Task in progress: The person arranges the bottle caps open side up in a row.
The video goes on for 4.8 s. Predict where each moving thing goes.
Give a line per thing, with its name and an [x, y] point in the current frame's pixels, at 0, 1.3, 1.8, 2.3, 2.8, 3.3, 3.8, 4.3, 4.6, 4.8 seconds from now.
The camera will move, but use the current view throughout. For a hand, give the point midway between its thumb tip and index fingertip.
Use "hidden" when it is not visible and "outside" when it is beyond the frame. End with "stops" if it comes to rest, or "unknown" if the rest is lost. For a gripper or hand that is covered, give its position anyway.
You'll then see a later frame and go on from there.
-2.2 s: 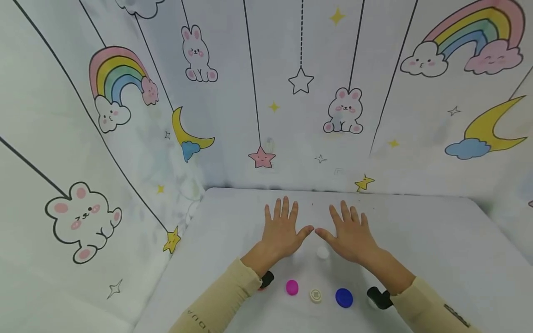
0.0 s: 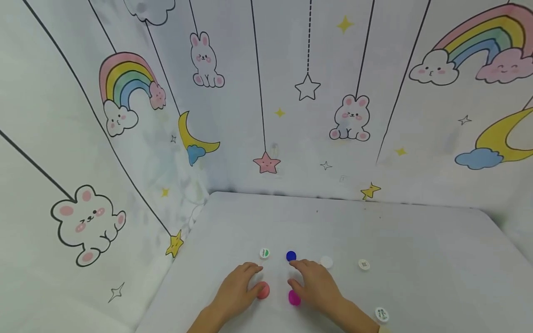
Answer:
coral red bottle cap: [263, 290] [262, 290] [261, 291] [261, 287] [260, 283] stops
left hand: [265, 278] [259, 293] [260, 294] [261, 290] [260, 284] [261, 282] [260, 279] [259, 278] [259, 283] [258, 284]
right hand: [290, 275] [269, 294] [266, 295] [265, 291] [264, 284] stops

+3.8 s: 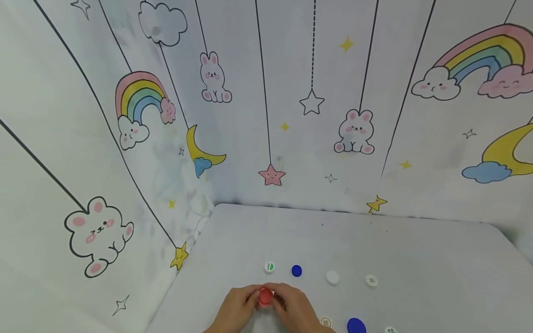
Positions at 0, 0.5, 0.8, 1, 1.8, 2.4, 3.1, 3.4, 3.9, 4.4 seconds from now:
coral red bottle cap: [265, 297] [264, 292] [264, 293] [263, 294] [262, 303] stops
left hand: [265, 292] [264, 291] [264, 296] [263, 297] [261, 306] [262, 312] [263, 310] [266, 310] [280, 307] [295, 307]
right hand: [267, 294] [267, 293] [267, 294] [266, 296] [265, 306] [267, 313] [268, 310] [277, 304] [297, 304] [307, 313]

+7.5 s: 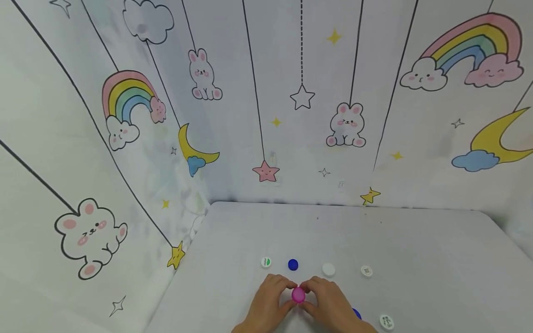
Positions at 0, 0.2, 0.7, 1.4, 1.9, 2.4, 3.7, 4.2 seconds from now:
right hand: [300, 300] [300, 301] [298, 293] [297, 288] [295, 290] [296, 290] [298, 303] [300, 307]

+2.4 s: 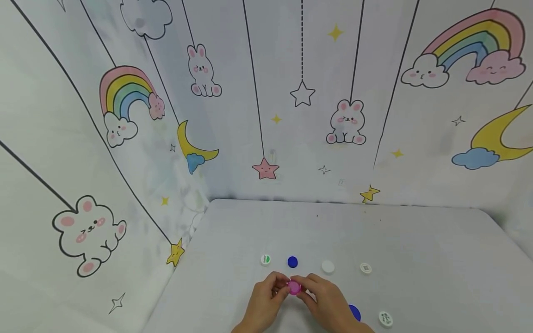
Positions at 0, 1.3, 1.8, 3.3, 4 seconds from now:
magenta bottle cap: [294, 288] [297, 298] [297, 302] stops
left hand: [293, 287] [296, 301] [296, 302] [296, 305] [300, 302]
right hand: [296, 288] [298, 300] [299, 304] [298, 306] [304, 301]

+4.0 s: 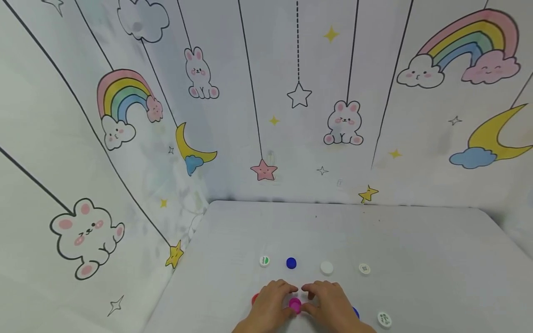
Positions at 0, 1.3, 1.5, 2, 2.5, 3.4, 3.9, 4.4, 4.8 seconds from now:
cream bottle cap with gold print: hidden [320, 314] [320, 314] [320, 314] [320, 313] [323, 304] [323, 297] [321, 292] [322, 288]
left hand: [298, 303] [314, 309] [316, 310] [319, 315] [320, 316] [323, 307] [324, 300] [323, 292] [323, 289]
right hand: [303, 302] [321, 305] [323, 307] [325, 315] [324, 317] [325, 310] [326, 302] [324, 294] [326, 292]

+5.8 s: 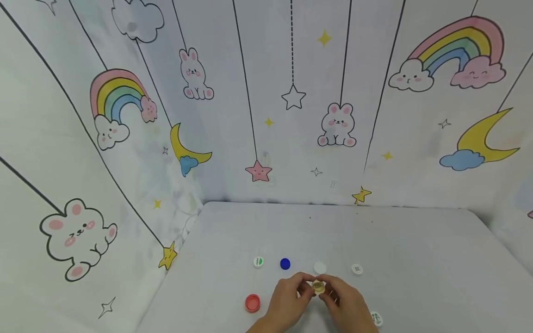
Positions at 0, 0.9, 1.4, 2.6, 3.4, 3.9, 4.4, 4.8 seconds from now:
cream bottle cap with gold print: [318, 288] [318, 291] [320, 298] [317, 308] [317, 309] [317, 310] hidden hidden
left hand: [317, 287] [319, 293] [320, 300] [318, 309] [318, 312] [323, 312] [336, 312] [340, 317]
right hand: [321, 289] [320, 295] [322, 302] [322, 314] [321, 315] [325, 311] [339, 310] [349, 316]

